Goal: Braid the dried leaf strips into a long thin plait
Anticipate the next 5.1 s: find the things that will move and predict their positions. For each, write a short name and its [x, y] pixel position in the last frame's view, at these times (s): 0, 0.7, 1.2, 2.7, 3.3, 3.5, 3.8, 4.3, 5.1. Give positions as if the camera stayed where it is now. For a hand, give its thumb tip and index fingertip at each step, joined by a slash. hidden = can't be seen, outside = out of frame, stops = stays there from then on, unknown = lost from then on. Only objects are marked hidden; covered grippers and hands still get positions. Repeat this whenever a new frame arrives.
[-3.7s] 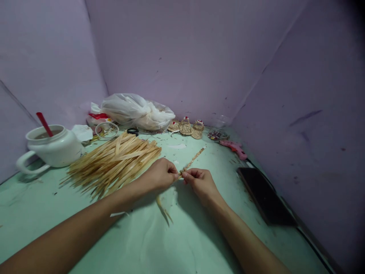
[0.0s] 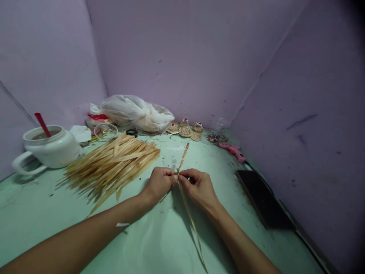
left hand: [179, 178]/[175, 183] [178, 177]/[178, 182] [176, 177]/[177, 183] [178, 176]/[177, 183] [180, 176]/[178, 182] [176, 176]/[175, 181] [183, 188]/[184, 189] [182, 180]/[176, 184] unknown
right hand: [181, 178]/[177, 178] [180, 176]/[176, 177] [180, 178]/[178, 183] [181, 174]/[180, 182] [181, 177]/[180, 178] [183, 174]/[182, 174] [180, 174]/[181, 174] [177, 178]/[178, 175] [177, 186]/[174, 187]

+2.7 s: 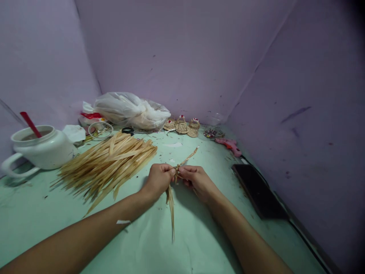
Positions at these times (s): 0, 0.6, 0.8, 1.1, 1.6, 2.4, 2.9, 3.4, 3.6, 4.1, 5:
left hand: [175, 172]/[174, 179] [177, 173]/[175, 179] [173, 172]/[172, 178] [180, 184]/[182, 185] [179, 176]/[173, 180] unknown
right hand: [178, 171]/[177, 179] [178, 173]/[177, 174] [180, 170]/[180, 170] [177, 170]/[178, 170] [174, 174]/[175, 171] [175, 182]/[171, 184] [193, 157]/[188, 165] [192, 160]/[191, 164] [191, 160]/[191, 164] [191, 161]/[190, 163] [194, 142]/[193, 140]

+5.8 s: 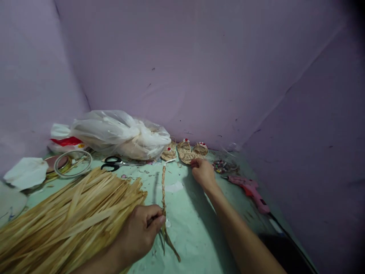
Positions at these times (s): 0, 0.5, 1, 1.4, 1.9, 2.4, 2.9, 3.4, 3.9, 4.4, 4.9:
left hand: [164, 216]/[154, 229] [165, 220]/[156, 231] [180, 212]/[164, 215] [179, 202]/[167, 207] [176, 193]/[174, 197] [174, 199]/[167, 206] [172, 201]/[171, 202] [172, 198]/[169, 202] [174, 203]/[169, 203] [175, 207]/[171, 205] [174, 205]/[171, 206]
right hand: [197, 171]/[190, 164] [197, 174]/[189, 167] [207, 178]/[203, 184] [204, 175]/[199, 178] [175, 190]/[178, 196] [172, 198]/[173, 201] [182, 193]/[181, 208] unknown

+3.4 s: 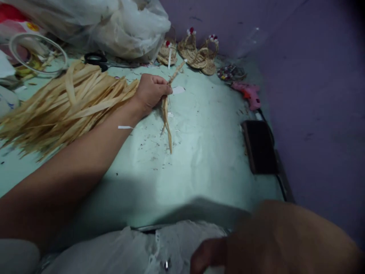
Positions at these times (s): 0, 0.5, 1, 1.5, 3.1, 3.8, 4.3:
left hand: [172, 91]/[168, 93] [174, 93]/[169, 92] [175, 95]/[171, 93] [174, 96]/[171, 94] [172, 100]/[171, 102] [171, 98]/[169, 101] [174, 95]/[169, 102]

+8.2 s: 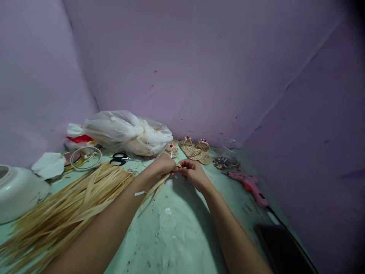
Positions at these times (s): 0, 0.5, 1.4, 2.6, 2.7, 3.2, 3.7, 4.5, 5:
left hand: [178, 170]/[175, 171] [178, 164]/[172, 166] [181, 164]/[180, 167] [179, 159]/[182, 159] [180, 160]/[184, 159] [182, 162]/[182, 161] [181, 161]/[181, 165] [185, 161]/[185, 159] [181, 159]/[184, 163]
right hand: [179, 170]/[178, 168] [181, 167]/[183, 158] [184, 160]/[183, 159] [182, 161]/[185, 159] [183, 161]/[185, 158] [184, 161]/[193, 155] [188, 161]/[196, 159] [188, 161]/[189, 158] [186, 160]/[183, 159]

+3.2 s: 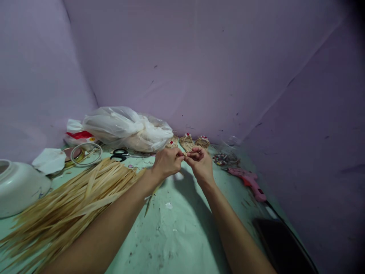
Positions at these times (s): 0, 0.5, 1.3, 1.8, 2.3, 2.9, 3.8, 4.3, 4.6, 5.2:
left hand: [182, 157]/[182, 157] [182, 157]/[181, 161] [186, 157]/[186, 155] [182, 155]/[185, 159] [181, 155]/[184, 156] [178, 158]/[181, 159] [178, 161]/[180, 163] [181, 157]/[180, 157] [181, 160]/[180, 161] [180, 166]/[179, 164]
right hand: [185, 157]/[194, 151] [189, 157]/[196, 155] [188, 156]/[189, 154] [187, 156]/[184, 155] [186, 155]/[185, 154] [181, 163]/[184, 159] [180, 163]/[182, 164] [182, 159]/[184, 161] unknown

